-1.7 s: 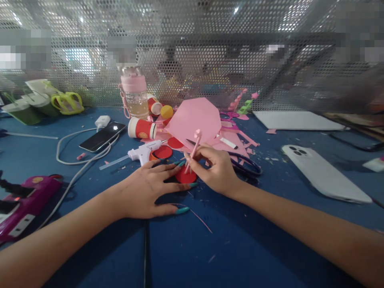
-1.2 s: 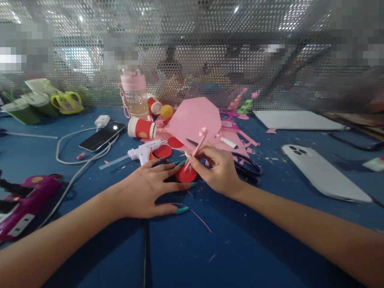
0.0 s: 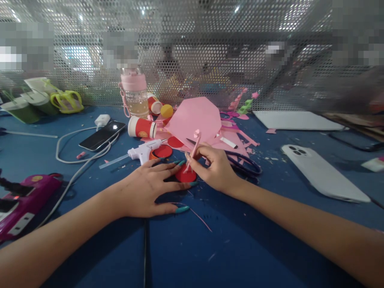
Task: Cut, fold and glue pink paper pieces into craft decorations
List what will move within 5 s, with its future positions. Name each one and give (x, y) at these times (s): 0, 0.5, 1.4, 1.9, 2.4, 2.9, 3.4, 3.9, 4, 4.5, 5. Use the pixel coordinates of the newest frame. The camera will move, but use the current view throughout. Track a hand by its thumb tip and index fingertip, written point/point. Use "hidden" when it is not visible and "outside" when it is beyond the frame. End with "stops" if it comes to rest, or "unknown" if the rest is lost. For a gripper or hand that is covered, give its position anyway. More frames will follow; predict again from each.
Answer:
right hand: (188, 157)/(192, 166) (187, 159)/(190, 167) (184, 160)/(187, 164) (183, 160)/(188, 166) (181, 160)/(185, 161) (185, 156)/(186, 156) (183, 158)/(186, 155) (184, 158)/(192, 166) (184, 158)/(193, 166) (184, 159)/(192, 165) (191, 153)/(192, 151)

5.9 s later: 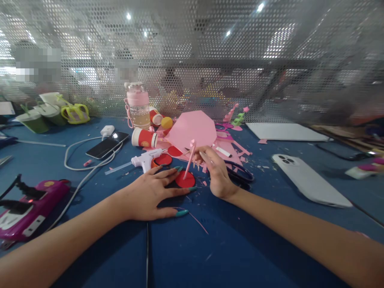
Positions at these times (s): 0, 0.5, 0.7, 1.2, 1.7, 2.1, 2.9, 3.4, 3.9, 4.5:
right hand: (202, 155)/(192, 155) (195, 156)/(191, 158) (185, 162)/(188, 167) (185, 162)/(188, 170) (187, 161)/(191, 169) (185, 163)/(189, 172) (185, 166)/(187, 172) (186, 176)/(186, 173) (191, 180)/(189, 173) (191, 183)/(189, 174)

